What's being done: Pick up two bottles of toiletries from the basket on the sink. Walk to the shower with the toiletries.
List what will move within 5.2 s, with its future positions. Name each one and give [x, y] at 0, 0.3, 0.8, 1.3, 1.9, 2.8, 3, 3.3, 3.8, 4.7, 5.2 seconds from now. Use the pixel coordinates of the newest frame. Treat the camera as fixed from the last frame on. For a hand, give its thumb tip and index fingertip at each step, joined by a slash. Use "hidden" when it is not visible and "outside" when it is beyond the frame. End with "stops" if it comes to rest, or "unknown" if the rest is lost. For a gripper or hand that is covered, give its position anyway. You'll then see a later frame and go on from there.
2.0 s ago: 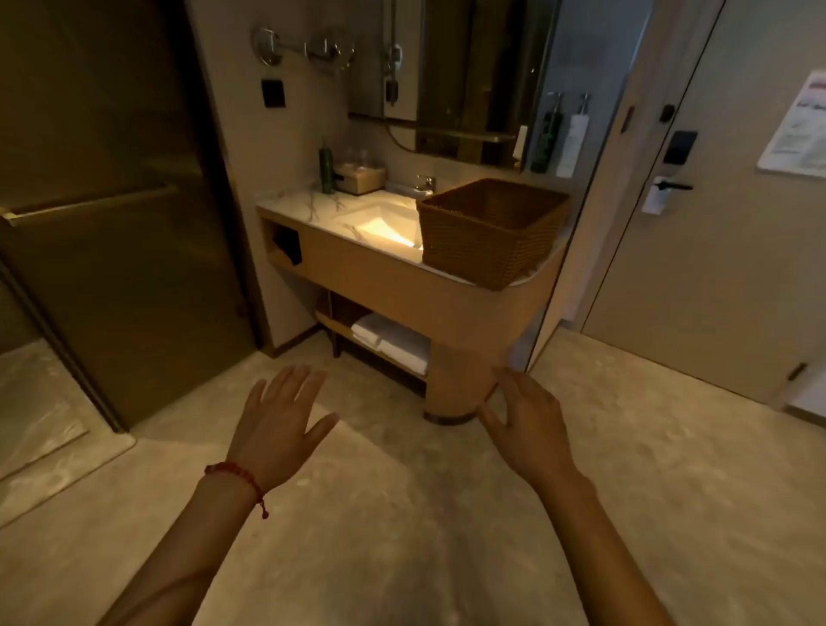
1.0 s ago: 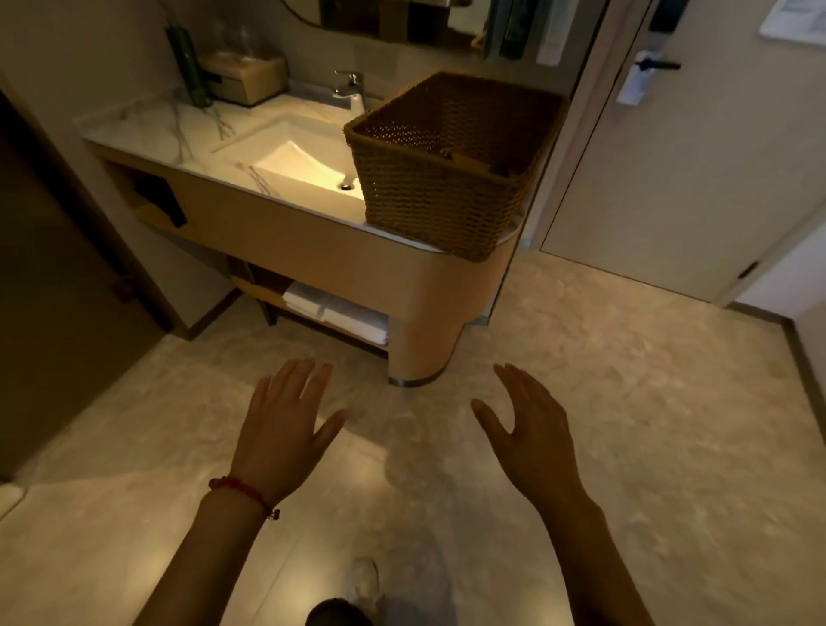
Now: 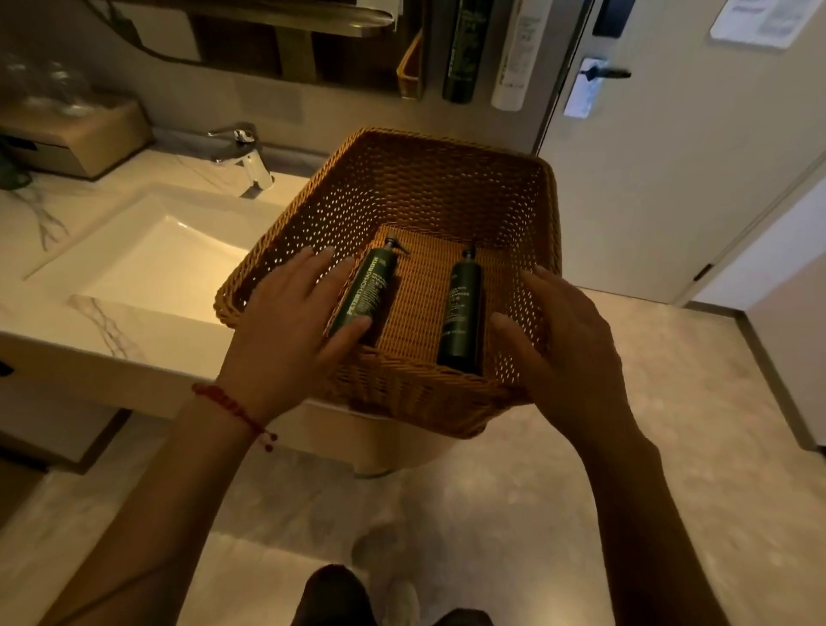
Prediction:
green shampoo pump bottle: [368, 289] [368, 289] [364, 310] [383, 290] [362, 242] [362, 210] [356, 208] [347, 223] [162, 388] hidden hidden
green body cleanser pump bottle: [461, 311] [461, 311] [461, 311] [461, 311] [458, 310] [469, 198] [485, 202] [536, 213] [419, 317] hidden hidden
left hand: [369, 319]/[348, 263] [388, 251]/[387, 217] [402, 275]/[386, 265] [406, 260]/[393, 246] [383, 209]/[374, 203] [375, 172]/[373, 164] [367, 167]/[367, 160] [352, 171]/[340, 158] [115, 345]/[120, 300] unknown
right hand: [495, 314]/[522, 273] [463, 260]/[484, 226] [451, 236]/[464, 208] [443, 241]/[456, 215] [443, 292]/[467, 290] [471, 182]/[495, 170] [488, 181]/[508, 165] [525, 186]/[536, 165] [405, 262]/[378, 209] unknown

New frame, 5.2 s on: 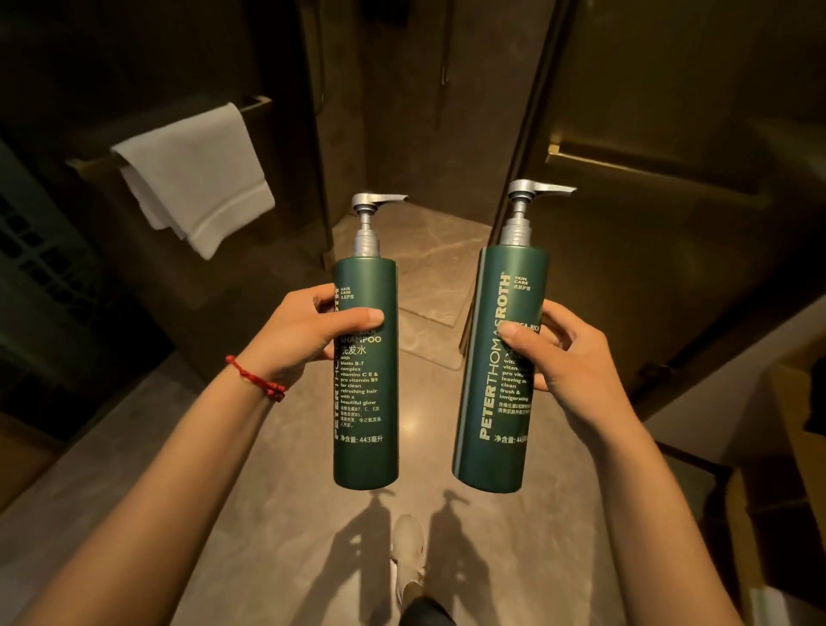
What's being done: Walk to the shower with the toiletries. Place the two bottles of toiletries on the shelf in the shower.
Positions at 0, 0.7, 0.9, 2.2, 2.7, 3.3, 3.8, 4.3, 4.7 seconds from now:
green shampoo pump bottle: [365, 361] [378, 156] [373, 120] [408, 30] outside outside outside outside outside
green body cleanser pump bottle: [501, 358] [457, 153] [440, 120] [447, 24] [407, 1] outside outside outside outside
left hand: [382, 320]/[383, 302] [384, 130]/[381, 128] [380, 97]/[377, 97] [411, 16]/[411, 16] outside outside outside outside outside
right hand: [504, 333]/[503, 298] [454, 133]/[459, 117] [439, 104]/[443, 90] [446, 14]/[449, 9] outside outside outside outside outside

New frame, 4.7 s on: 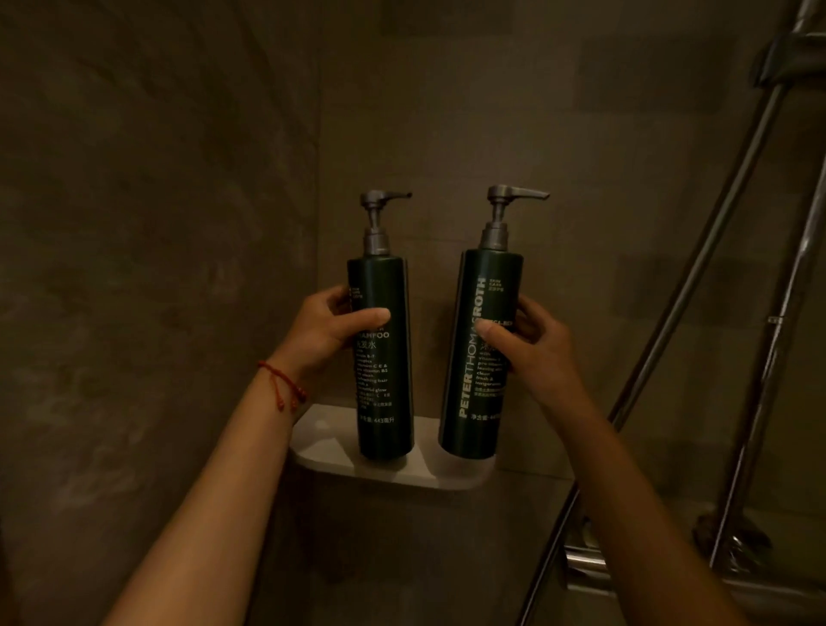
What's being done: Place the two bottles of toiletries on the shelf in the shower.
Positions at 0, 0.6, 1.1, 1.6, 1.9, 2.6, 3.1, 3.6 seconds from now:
green body cleanser pump bottle: [481, 342] [459, 358] [458, 358] [458, 358] [455, 357] [444, 354] [458, 359] [458, 357]
left hand: [393, 324]/[385, 293] [393, 337]/[392, 306] [388, 393]/[376, 340] [389, 388]/[363, 345] [382, 400]/[358, 355] [375, 402]/[359, 358] [379, 409]/[362, 362] [381, 412]/[354, 359]
right hand: [475, 324]/[493, 287] [448, 355]/[469, 310] [451, 397]/[473, 343] [440, 405]/[465, 354] [437, 404]/[465, 354] [420, 402]/[456, 365] [435, 415]/[469, 375] [439, 416]/[469, 376]

